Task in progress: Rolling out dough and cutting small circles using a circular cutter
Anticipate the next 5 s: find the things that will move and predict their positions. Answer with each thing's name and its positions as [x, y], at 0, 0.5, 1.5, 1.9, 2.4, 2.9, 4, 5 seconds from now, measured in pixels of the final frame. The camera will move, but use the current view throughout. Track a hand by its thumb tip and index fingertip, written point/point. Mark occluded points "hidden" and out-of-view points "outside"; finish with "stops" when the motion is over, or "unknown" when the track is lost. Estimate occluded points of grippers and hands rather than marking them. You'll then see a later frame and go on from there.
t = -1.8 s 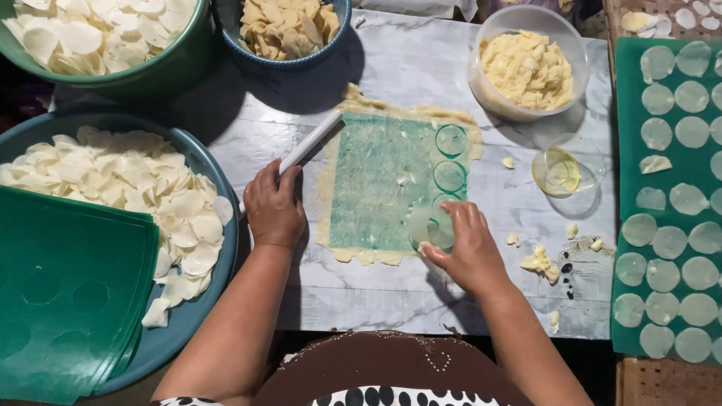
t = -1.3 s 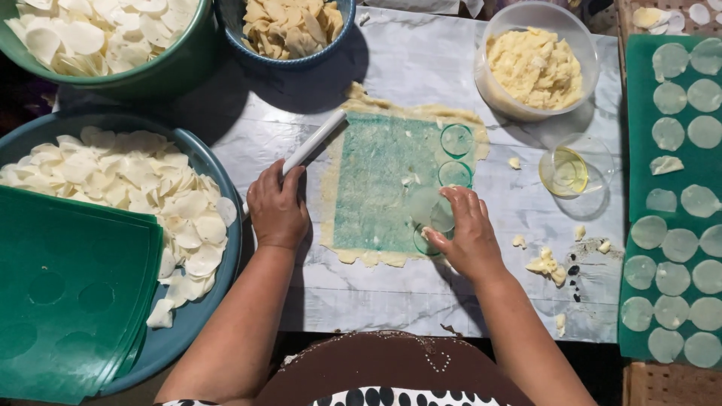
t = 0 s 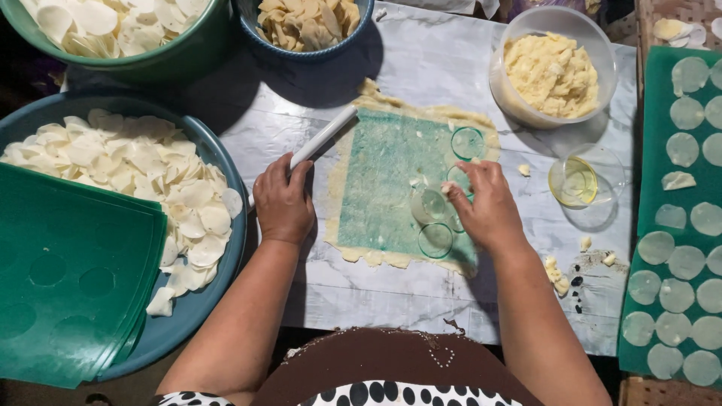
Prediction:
small translucent circular cutter: [432, 205] [432, 204] [427, 203] [434, 195] [436, 168] [435, 169] [444, 139] [435, 143]
right hand: [446, 186]/[458, 164] [427, 209]/[433, 182] [419, 187]/[427, 187] [430, 202]/[436, 171] [427, 176]/[433, 148] [418, 173]/[427, 154] [434, 134]/[442, 113] [423, 143]/[432, 127]

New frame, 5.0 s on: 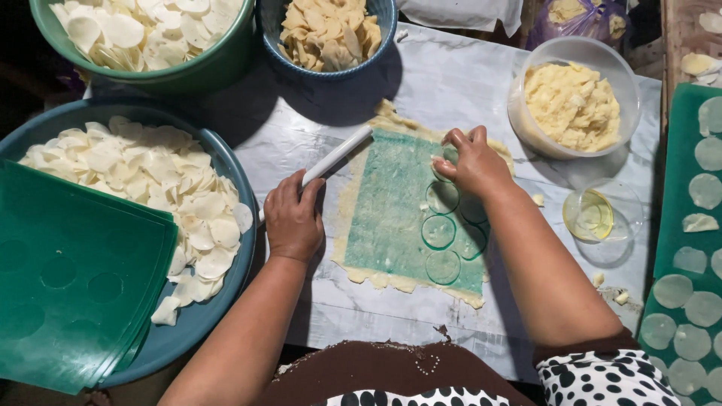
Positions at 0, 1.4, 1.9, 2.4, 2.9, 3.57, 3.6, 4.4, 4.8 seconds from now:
small translucent circular cutter: [449, 162] [427, 152] [421, 150] [418, 150] [421, 160] [415, 188] [414, 188] [406, 188] [406, 187]
right hand: [437, 161]/[447, 146] [413, 159]/[426, 134] [403, 157]/[414, 136] [403, 159]/[413, 138] [411, 180]/[423, 146] [402, 200]/[416, 169] [401, 199]/[415, 168] [394, 196]/[405, 174] [397, 197]/[406, 172]

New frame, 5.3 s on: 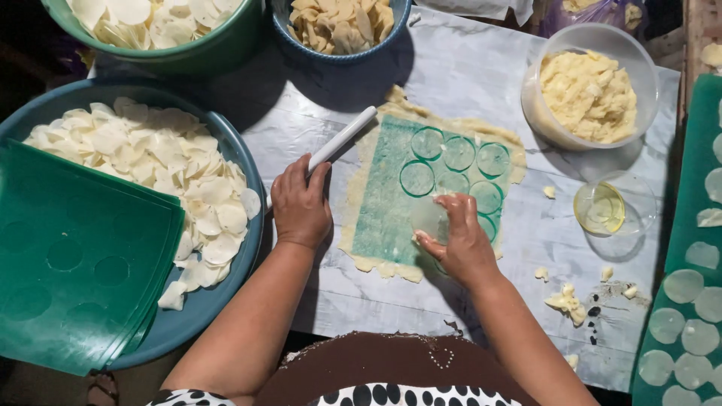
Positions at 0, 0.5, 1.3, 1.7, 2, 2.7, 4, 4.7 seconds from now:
small translucent circular cutter: [431, 220] [418, 216] [409, 217] [410, 217] [430, 215] [428, 254] [414, 246] [416, 247]
right hand: [415, 236]/[437, 200] [405, 230]/[421, 196] [393, 220]/[409, 201] [395, 221]/[410, 201] [421, 229]/[437, 194] [416, 274]/[439, 239] [401, 260]/[413, 233] [405, 263]/[421, 227]

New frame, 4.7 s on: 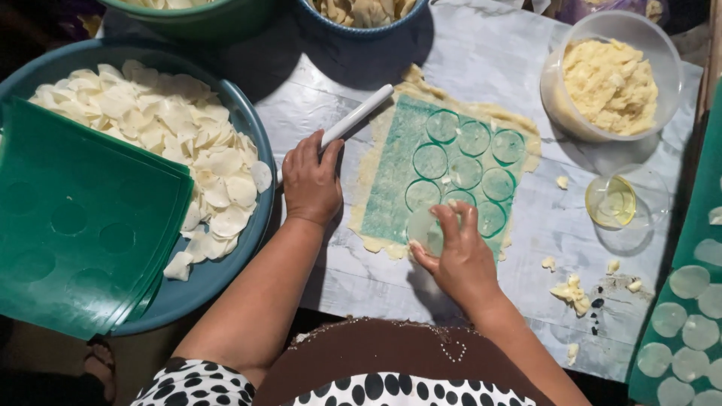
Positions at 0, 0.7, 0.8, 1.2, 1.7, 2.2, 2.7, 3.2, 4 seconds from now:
small translucent circular cutter: [428, 230] [404, 221] [400, 218] [393, 217] [388, 215] [401, 208] [404, 182] [397, 178] [395, 174]
right hand: [415, 246]/[434, 210] [390, 241]/[406, 201] [388, 238]/[404, 196] [381, 234]/[393, 195] [376, 231]/[387, 204] [393, 225]/[402, 185] [396, 204]/[408, 162] [387, 193]/[396, 157] [383, 186]/[393, 160]

